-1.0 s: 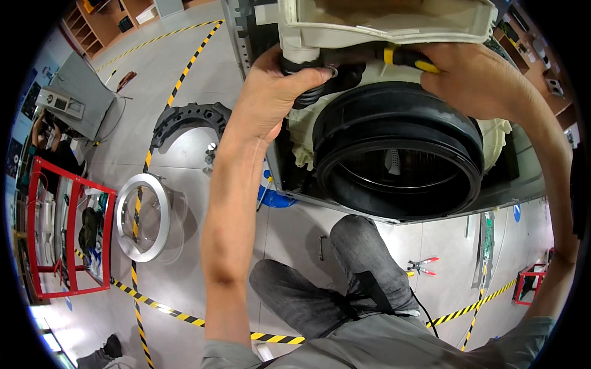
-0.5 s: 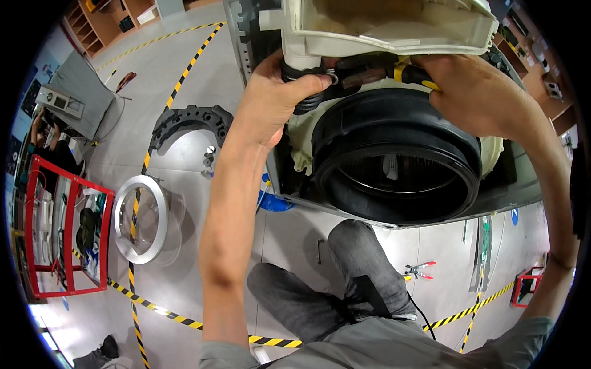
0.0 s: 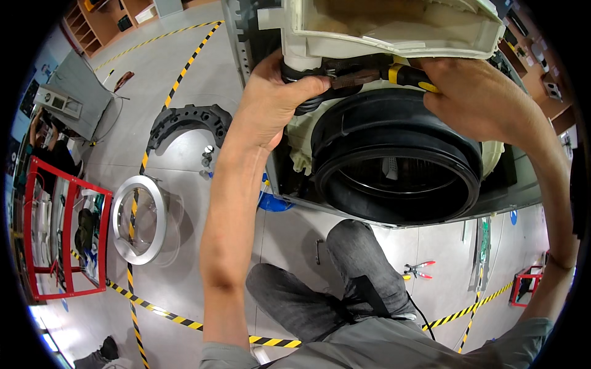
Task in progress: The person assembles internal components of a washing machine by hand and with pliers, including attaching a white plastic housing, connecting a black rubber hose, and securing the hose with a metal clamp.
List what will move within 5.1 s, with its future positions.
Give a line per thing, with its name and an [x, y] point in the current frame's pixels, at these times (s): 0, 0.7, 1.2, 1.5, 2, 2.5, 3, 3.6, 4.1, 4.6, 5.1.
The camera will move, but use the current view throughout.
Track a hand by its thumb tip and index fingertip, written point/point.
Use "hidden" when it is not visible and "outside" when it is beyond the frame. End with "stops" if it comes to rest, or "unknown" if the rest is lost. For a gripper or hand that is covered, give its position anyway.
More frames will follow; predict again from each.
yellow and black handled pliers: [392, 74] [390, 74] [390, 72] [391, 72] [393, 79] [397, 70] [436, 102] [309, 54] [335, 38] [344, 54] [313, 69]
black ribbed rubber hose: [311, 98] [311, 97] [311, 98] [310, 98] [309, 100] [317, 94] [334, 82] [340, 80] [342, 80] [351, 80] [350, 78]
metal wire hose clamp: [328, 75] [328, 74] [327, 73] [326, 74] [324, 80] [330, 75] [336, 70] [309, 80] hidden hidden hidden
left hand: [327, 83]/[323, 51] [327, 81]/[323, 50] [326, 81]/[322, 50] [325, 81]/[320, 47] [322, 83]/[319, 50] [332, 76]/[322, 41] [333, 69]/[321, 42] [336, 78]/[323, 63] [330, 75]/[322, 65] [343, 77]/[332, 67] [319, 71]/[323, 68]
right hand: [441, 88]/[431, 65] [438, 87]/[421, 50] [427, 83]/[412, 48] [420, 80]/[399, 41] [422, 88]/[398, 51] [422, 82]/[408, 51] [470, 126]/[460, 93] [380, 45]/[362, 19] [369, 51]/[304, 21] [381, 50]/[317, 31] [389, 57]/[353, 33]

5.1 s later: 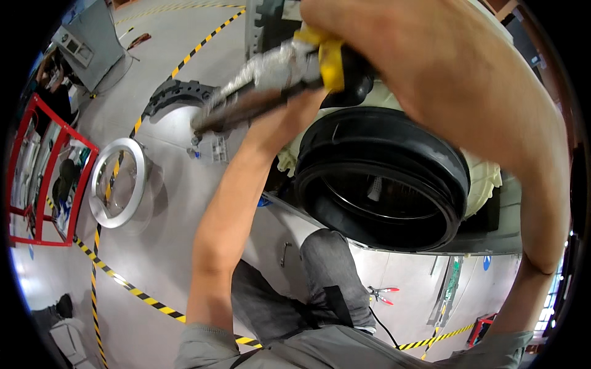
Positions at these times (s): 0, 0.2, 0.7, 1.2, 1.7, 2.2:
yellow and black handled pliers: [319, 65] [367, 210] [430, 109] [411, 91] [395, 101] [403, 101]
black ribbed rubber hose: [356, 89] [343, 84] [315, 94] [309, 94] [308, 95] [312, 101]
left hand: [327, 74]/[332, 73] [344, 69]/[335, 58] [317, 69]/[324, 54] [310, 60]/[318, 47] [322, 61]/[325, 55] [340, 85]/[332, 61]
right hand: [397, 70]/[368, 40] [447, 171]/[428, 136] [467, 125]/[458, 91] [442, 108]/[441, 78] [436, 107]/[437, 89] [437, 114]/[437, 104]

